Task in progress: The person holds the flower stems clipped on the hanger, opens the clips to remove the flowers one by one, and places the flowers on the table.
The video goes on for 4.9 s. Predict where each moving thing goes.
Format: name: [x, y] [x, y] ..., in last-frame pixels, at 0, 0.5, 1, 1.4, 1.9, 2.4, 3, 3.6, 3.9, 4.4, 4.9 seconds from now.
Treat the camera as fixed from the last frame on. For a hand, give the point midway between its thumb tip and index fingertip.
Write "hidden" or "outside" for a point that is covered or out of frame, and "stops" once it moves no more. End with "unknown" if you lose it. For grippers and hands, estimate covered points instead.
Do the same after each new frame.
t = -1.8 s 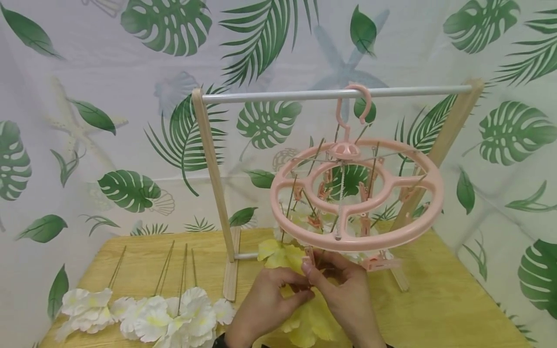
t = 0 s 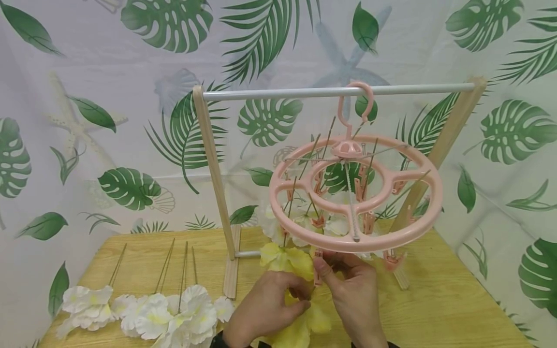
yellow artificial flower: [300, 324] [280, 322] [267, 316] [258, 315] [250, 313] [246, 311] [240, 310] [230, 308] [231, 305] [222, 300] [213, 285]
left hand: [316, 290] [302, 286] [292, 282] [286, 280] [280, 277] [275, 275] [270, 274] [260, 274] [255, 272] [242, 265] [227, 253]

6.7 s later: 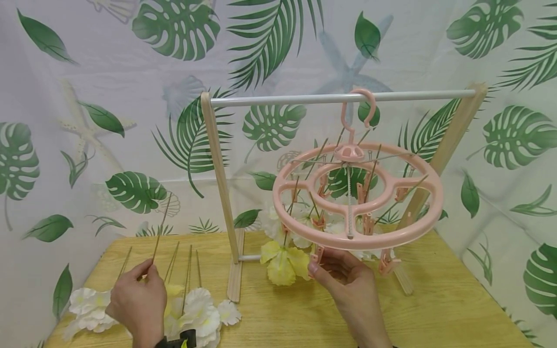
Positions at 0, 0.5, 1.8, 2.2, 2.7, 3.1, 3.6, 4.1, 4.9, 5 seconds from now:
yellow artificial flower: [172, 297] [171, 303] [172, 305] [174, 306] [159, 285] stops
yellow artificial flower: [284, 262] [284, 262] [284, 262] [284, 262] [284, 262] [284, 262] [284, 262] [300, 288] [298, 308] [299, 309]
left hand: [170, 256] [171, 267] [173, 275] [177, 274] [185, 256] [244, 237] [293, 240] [303, 251] [314, 268] [315, 268]
right hand: [319, 251] [317, 252] [315, 252] [315, 252] [316, 253] [317, 256] [322, 260] [325, 260] [308, 266] [308, 265]

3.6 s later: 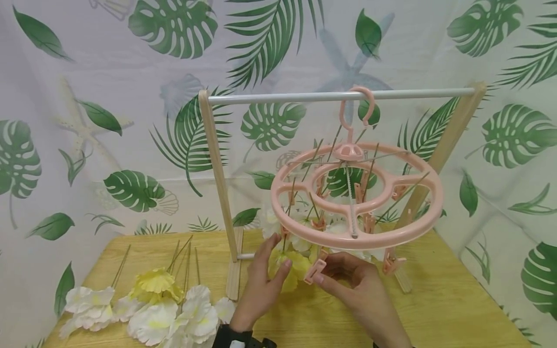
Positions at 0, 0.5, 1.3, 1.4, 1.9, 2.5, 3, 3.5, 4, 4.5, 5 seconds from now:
yellow artificial flower: [289, 267] [297, 290] [295, 312] [296, 313] [295, 316] [298, 322] [297, 321] [292, 316] [284, 313] [281, 312] [273, 314]
left hand: [292, 239] [302, 250] [313, 267] [314, 268] [316, 274] [320, 278] [319, 278] [315, 275] [311, 271] [307, 276] [299, 281]
right hand: [321, 260] [324, 259] [307, 265] [307, 264] [309, 259] [310, 262] [315, 258] [326, 245] [330, 247] stops

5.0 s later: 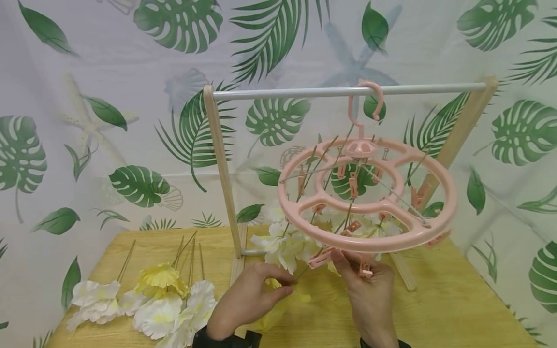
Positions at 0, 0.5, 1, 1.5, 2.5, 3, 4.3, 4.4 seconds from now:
yellow artificial flower: [278, 310] [277, 313] [270, 314] [261, 317] [254, 321] [247, 318] [133, 289] [128, 293]
left hand: [303, 278] [298, 283] [290, 287] [284, 289] [275, 297] [266, 295] [175, 264] [179, 270]

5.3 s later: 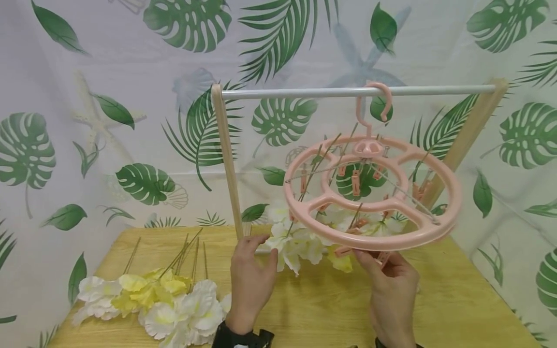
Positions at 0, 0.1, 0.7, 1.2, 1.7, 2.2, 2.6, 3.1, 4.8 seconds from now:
yellow artificial flower: [340, 259] [340, 259] [340, 259] [340, 259] [340, 259] [340, 259] [340, 259] [341, 301] [345, 308]
left hand: [280, 237] [288, 240] [296, 243] [304, 247] [312, 254] [316, 247] [324, 246] [333, 258] [337, 260]
right hand: [365, 249] [360, 245] [359, 238] [377, 228] [347, 235] [335, 243] [330, 252] [332, 247] [330, 247]

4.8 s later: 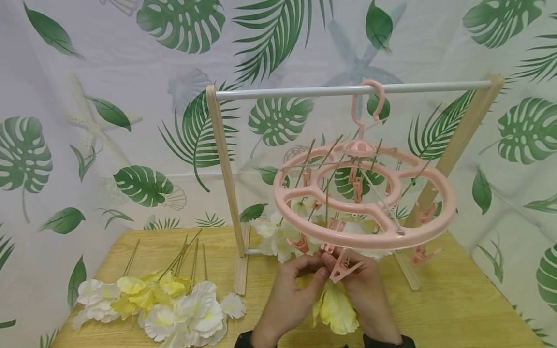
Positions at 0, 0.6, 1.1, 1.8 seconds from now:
right hand: [328, 246] [337, 241] [348, 238] [362, 238]

